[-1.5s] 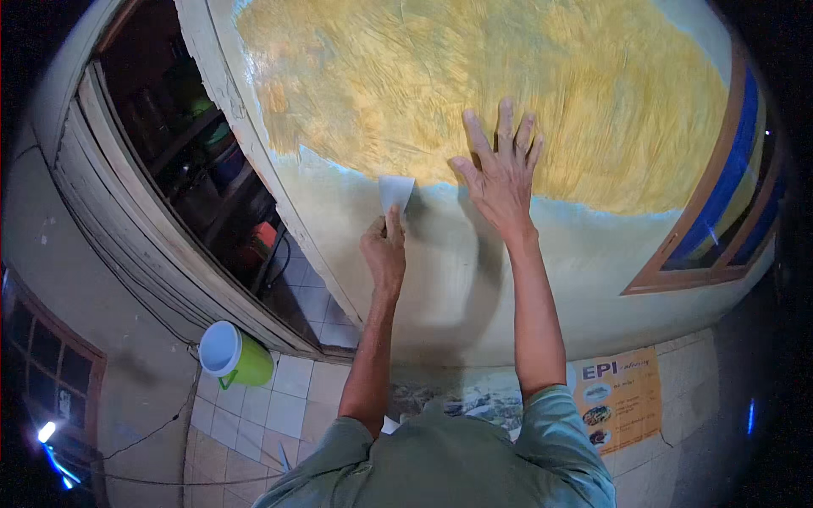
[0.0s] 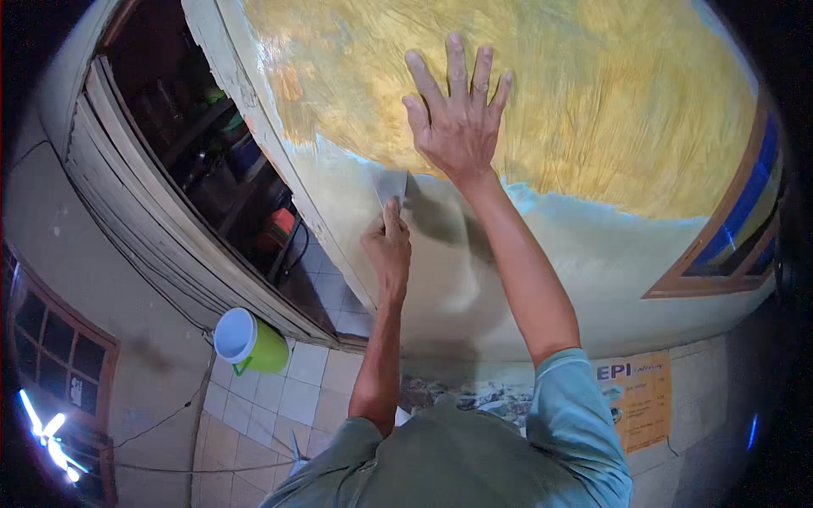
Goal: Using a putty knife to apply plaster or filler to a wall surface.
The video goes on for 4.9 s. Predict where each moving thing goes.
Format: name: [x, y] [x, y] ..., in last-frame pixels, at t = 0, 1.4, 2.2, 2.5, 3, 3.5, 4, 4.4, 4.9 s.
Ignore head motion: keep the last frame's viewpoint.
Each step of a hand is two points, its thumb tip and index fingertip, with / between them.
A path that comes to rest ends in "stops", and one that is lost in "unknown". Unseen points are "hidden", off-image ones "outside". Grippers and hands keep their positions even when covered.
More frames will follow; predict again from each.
metal putty knife: [391, 192] [359, 168] [339, 180] [347, 177] [325, 157] [346, 171] [351, 169] [345, 168] [334, 177]
left hand: [389, 196]/[404, 227] [356, 175]/[372, 204] [340, 184]/[357, 212] [345, 186]/[359, 216] [325, 168]/[343, 190] [342, 179]/[357, 203] [344, 175]/[358, 201] [339, 174]/[350, 199] [332, 183]/[344, 209]

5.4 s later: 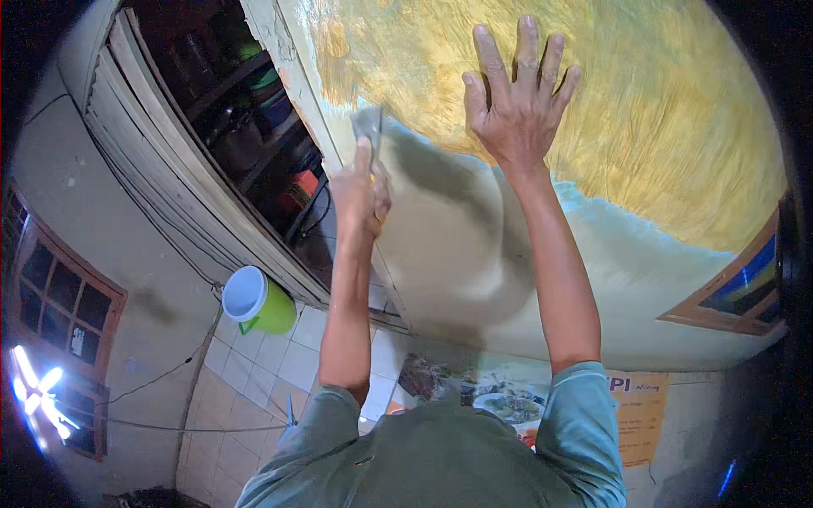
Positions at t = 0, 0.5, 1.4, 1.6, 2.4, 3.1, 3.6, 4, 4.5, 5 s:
metal putty knife: [367, 128] [355, 115] [360, 110] [380, 133] [392, 141] [425, 157] [396, 129] [381, 136] [349, 134] [286, 165]
left hand: [361, 137]/[374, 170] [355, 130]/[366, 167] [361, 124]/[373, 161] [373, 144]/[380, 181] [388, 152]/[392, 188] [419, 167]/[419, 204] [395, 144]/[407, 177] [385, 146]/[410, 170] [311, 152]/[271, 131] [291, 182]/[242, 148]

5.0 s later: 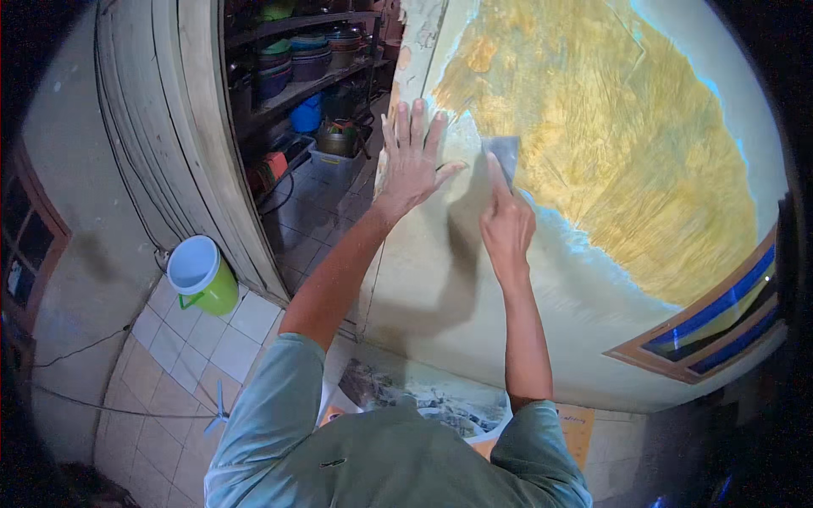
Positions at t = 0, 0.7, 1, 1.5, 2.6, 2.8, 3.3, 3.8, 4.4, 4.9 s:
metal putty knife: [502, 157] [491, 162] [502, 192] [484, 186] [466, 156] [482, 184] [491, 191] [543, 191] [569, 184] [520, 174]
left hand: [461, 168]/[441, 114] [432, 197]/[428, 120] [429, 212]/[432, 126] [403, 206]/[404, 128] [406, 210]/[409, 128] [405, 220]/[412, 136] [408, 235]/[414, 149] [453, 242]/[467, 160] [480, 247]/[497, 164] [450, 230]/[463, 155]
right hand: [496, 200]/[495, 156] [484, 206]/[477, 161] [492, 230]/[486, 185] [468, 220]/[459, 177] [467, 198]/[454, 162] [478, 223]/[466, 184] [489, 238]/[476, 188] [530, 239]/[527, 196] [558, 240]/[557, 196] [524, 234]/[514, 191]

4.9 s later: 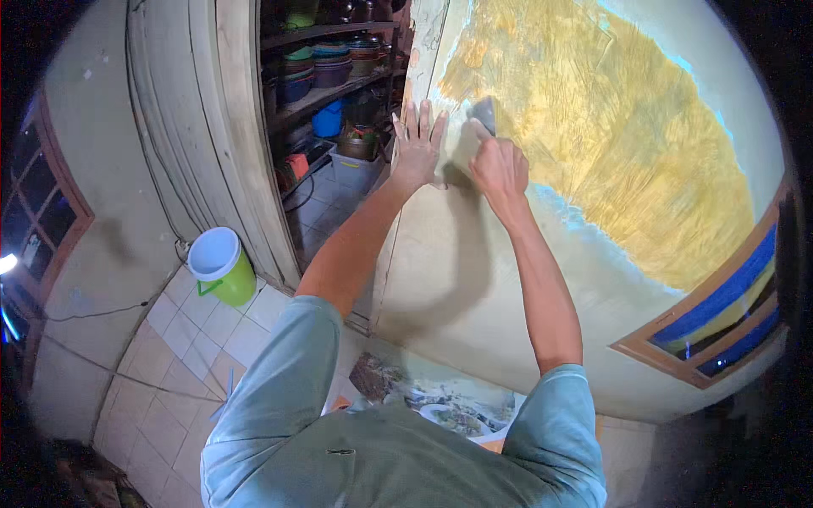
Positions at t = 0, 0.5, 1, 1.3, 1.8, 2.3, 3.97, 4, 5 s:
metal putty knife: [484, 117] [474, 112] [455, 115] [443, 102] [448, 106] [449, 108] [436, 95] [435, 92] [435, 105]
left hand: [445, 176]/[448, 112] [424, 143]/[435, 67] [399, 138]/[419, 66] stops
right hand: [491, 159]/[482, 130] [476, 149]/[465, 119] [458, 146]/[446, 116] [451, 140]/[437, 109] [453, 139]/[441, 112] [451, 137]/[440, 110] [442, 126]/[433, 104] [439, 124]/[431, 101] [433, 131]/[428, 106]

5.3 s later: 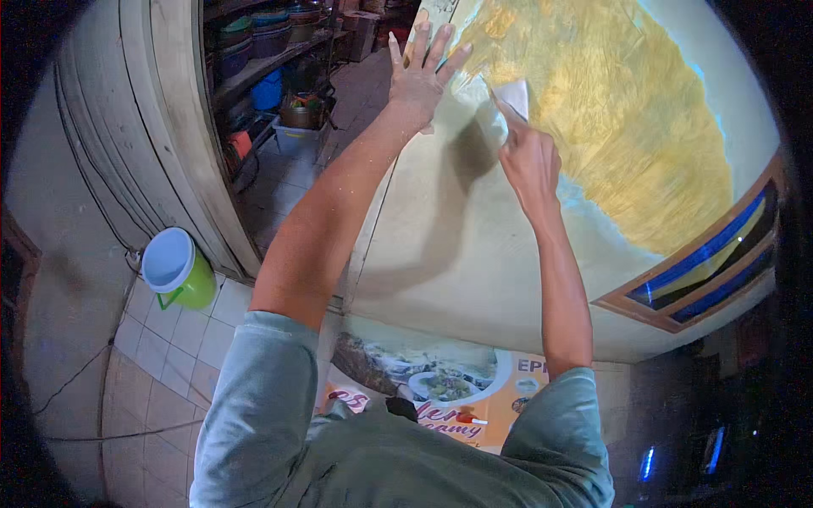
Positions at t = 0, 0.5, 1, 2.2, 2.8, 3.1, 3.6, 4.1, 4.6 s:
metal putty knife: [513, 102] [519, 113] [514, 107] [517, 109] [497, 86] [494, 84] [494, 83] [491, 83] [516, 112]
right hand: [512, 138]/[506, 105] [516, 146]/[506, 113] [511, 142]/[503, 108] [513, 144]/[506, 111] [504, 129]/[489, 95] [499, 127]/[488, 94] [497, 126]/[487, 93] [497, 128]/[490, 93] [514, 145]/[503, 113]

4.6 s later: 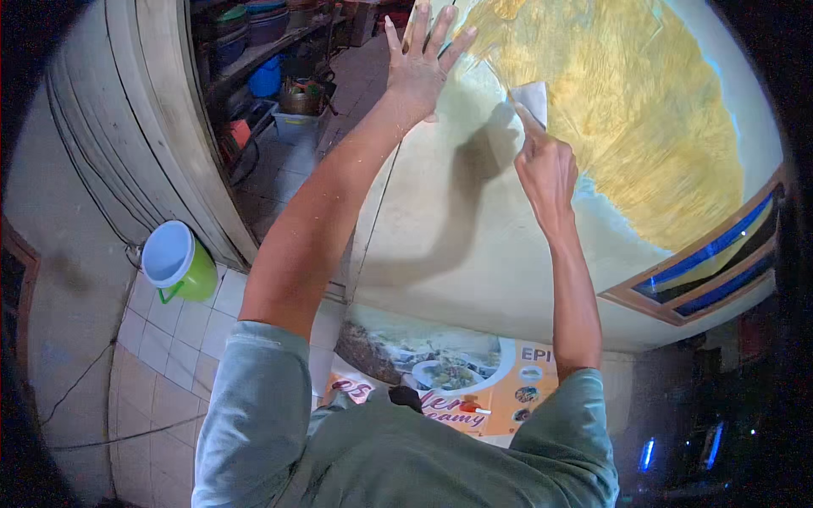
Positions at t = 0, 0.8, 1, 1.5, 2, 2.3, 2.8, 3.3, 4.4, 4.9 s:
metal putty knife: [531, 103] [524, 102] [508, 74] [503, 83] [518, 97] [499, 69] [516, 98] [515, 105] [502, 86] [511, 104]
left hand: [429, 110]/[464, 27] [427, 121]/[463, 33] [428, 112]/[460, 29] [420, 115]/[452, 31] [419, 115]/[462, 34] [415, 109]/[454, 24] [418, 116]/[462, 31] [415, 117]/[449, 26] [415, 119]/[447, 26] [409, 102]/[445, 25]
right hand: [529, 140]/[517, 103] [525, 135]/[509, 102] [513, 115]/[496, 84] [503, 124]/[491, 89] [515, 139]/[502, 99] [509, 118]/[489, 82] [524, 140]/[504, 103] [515, 139]/[500, 104] [508, 129]/[493, 99] [511, 139]/[497, 105]

